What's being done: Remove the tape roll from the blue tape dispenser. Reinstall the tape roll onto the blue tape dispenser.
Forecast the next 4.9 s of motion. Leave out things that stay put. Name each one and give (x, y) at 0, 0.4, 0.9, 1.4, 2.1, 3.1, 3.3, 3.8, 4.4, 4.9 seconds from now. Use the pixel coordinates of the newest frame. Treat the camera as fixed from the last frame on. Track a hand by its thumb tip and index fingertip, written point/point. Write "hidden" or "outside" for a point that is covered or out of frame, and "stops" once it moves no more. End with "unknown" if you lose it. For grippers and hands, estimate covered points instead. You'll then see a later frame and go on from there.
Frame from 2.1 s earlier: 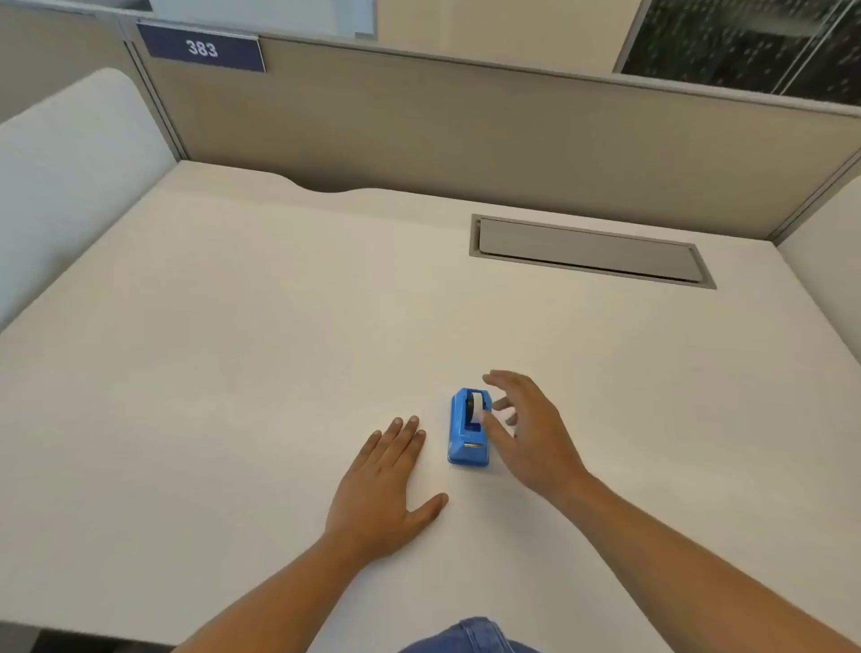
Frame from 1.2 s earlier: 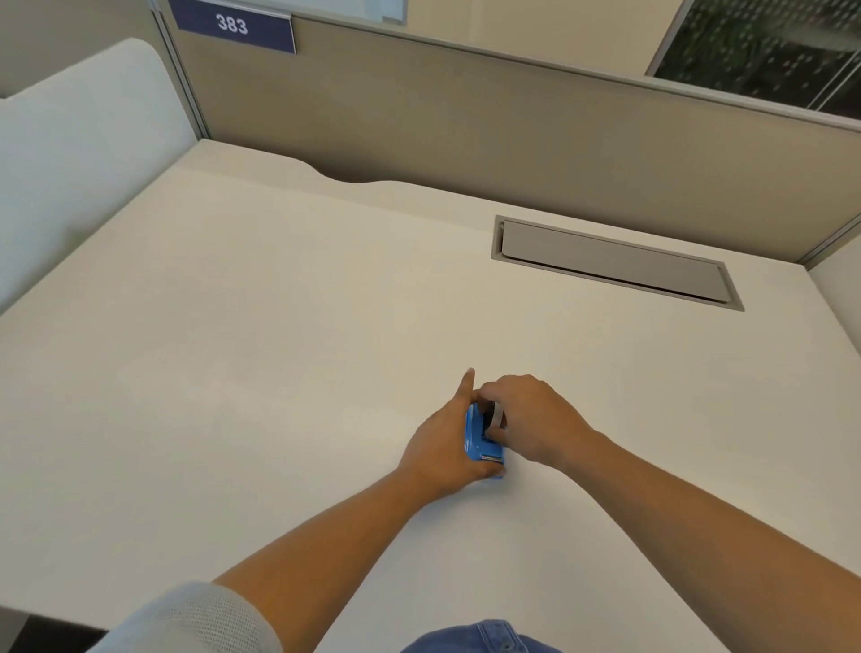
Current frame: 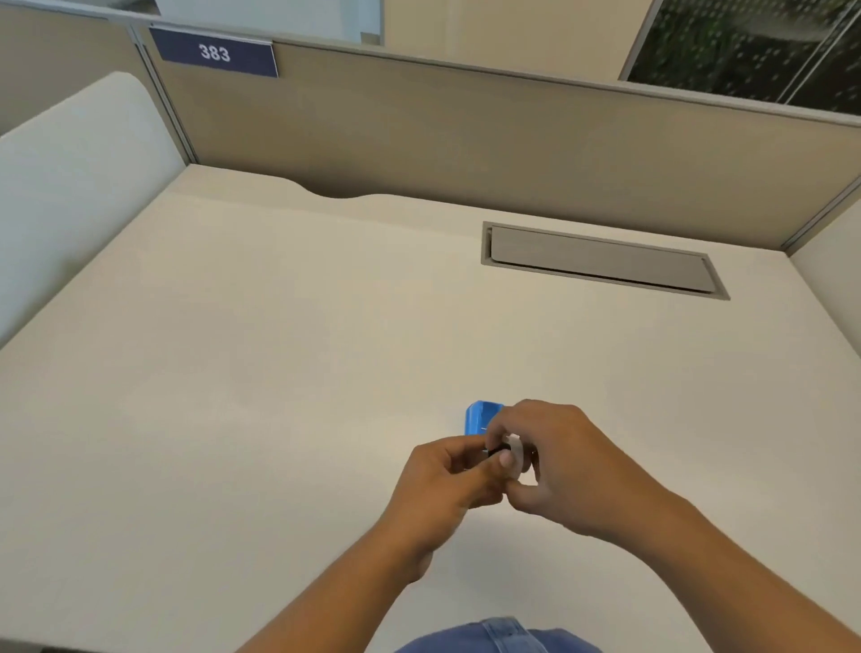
white tape roll: (514, 454) (532, 460) (555, 451) (548, 463) (544, 465) (544, 465) (544, 465) (544, 465) hidden hidden
clear beige tape roll: (545, 435) (545, 435) (545, 435) (545, 435) (549, 427) (548, 433) (545, 440) (529, 439) (537, 442) (516, 414)
black tape spindle: (498, 450) (510, 453) (508, 460) (507, 451) (499, 428) (513, 421) (524, 433) (512, 433) (520, 442) (507, 413)
left hand: (513, 453)/(519, 448) (513, 452)/(524, 437) (517, 477)/(511, 443) (517, 469)/(507, 439) (496, 440)/(498, 420) (511, 440)/(510, 404) (520, 454)/(517, 408) (515, 455)/(503, 428) (498, 440)/(503, 441) (490, 416)/(497, 419)
right hand: (506, 475)/(494, 454) (516, 477)/(516, 432) (535, 473)/(544, 424) (542, 484)/(553, 480) (555, 444)/(536, 412) (535, 433)/(527, 409) (531, 445)/(523, 416) (537, 441)/(533, 413) (533, 453)/(530, 444) (521, 435)/(517, 413)

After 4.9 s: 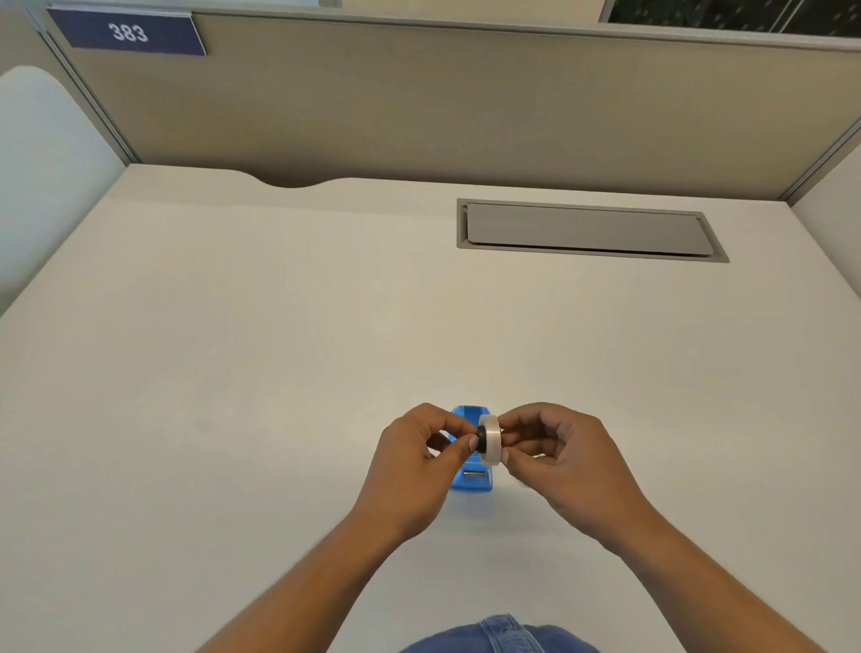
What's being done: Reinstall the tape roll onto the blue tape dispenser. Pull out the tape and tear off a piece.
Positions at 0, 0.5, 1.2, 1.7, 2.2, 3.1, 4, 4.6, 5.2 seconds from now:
clear beige tape roll: (491, 440) (482, 418) (475, 416) (473, 417) (471, 423) stops
black tape spindle: (482, 439) (475, 428) stops
left hand: (468, 433)/(476, 437) (464, 422)/(470, 418) (456, 423)/(458, 408) (481, 485)/(464, 400) (485, 476)/(467, 403) (484, 481)/(464, 402) (484, 484)/(464, 406) stops
right hand: (504, 451)/(496, 429) (495, 429)/(493, 413) (492, 435)/(482, 408) (473, 436)/(468, 401) (472, 442)/(465, 405) (472, 438)/(465, 400) (476, 435)/(479, 428) (473, 448)/(471, 400) (464, 420)/(470, 416)

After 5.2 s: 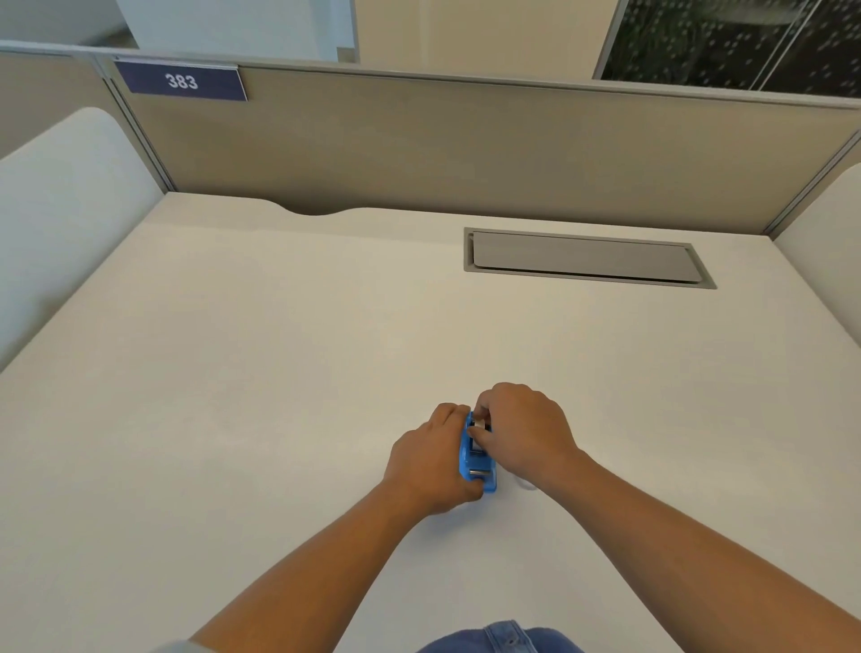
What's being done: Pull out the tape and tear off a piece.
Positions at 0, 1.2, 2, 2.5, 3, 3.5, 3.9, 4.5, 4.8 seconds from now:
left hand: (483, 484)/(471, 417) (471, 482)/(465, 415) (483, 483)/(465, 407) (478, 482)/(464, 410) (479, 482)/(465, 413) (460, 479)/(463, 415) stops
right hand: (471, 421)/(476, 419) (487, 446)/(491, 463) (478, 524)/(481, 507) (478, 524)/(478, 507) (491, 511)/(488, 502) (504, 495)/(497, 465) (482, 477)/(491, 474) (474, 485)/(495, 478) (473, 489)/(496, 485)

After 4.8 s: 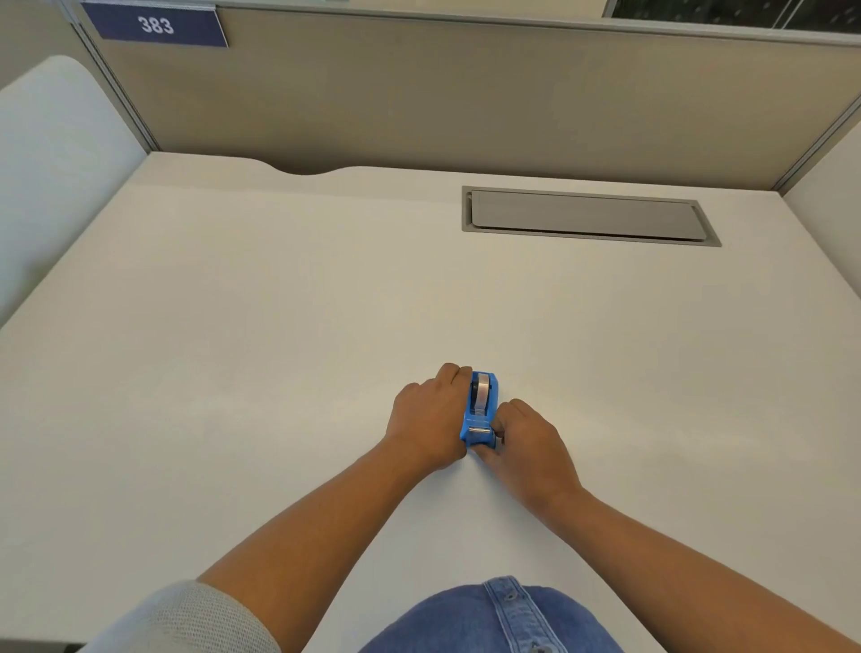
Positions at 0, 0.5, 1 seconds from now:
left hand: (461, 438)/(465, 376) (470, 439)/(463, 362) (466, 442)/(456, 358)
right hand: (471, 444)/(494, 439) (492, 462)/(502, 430) (500, 445)/(498, 424)

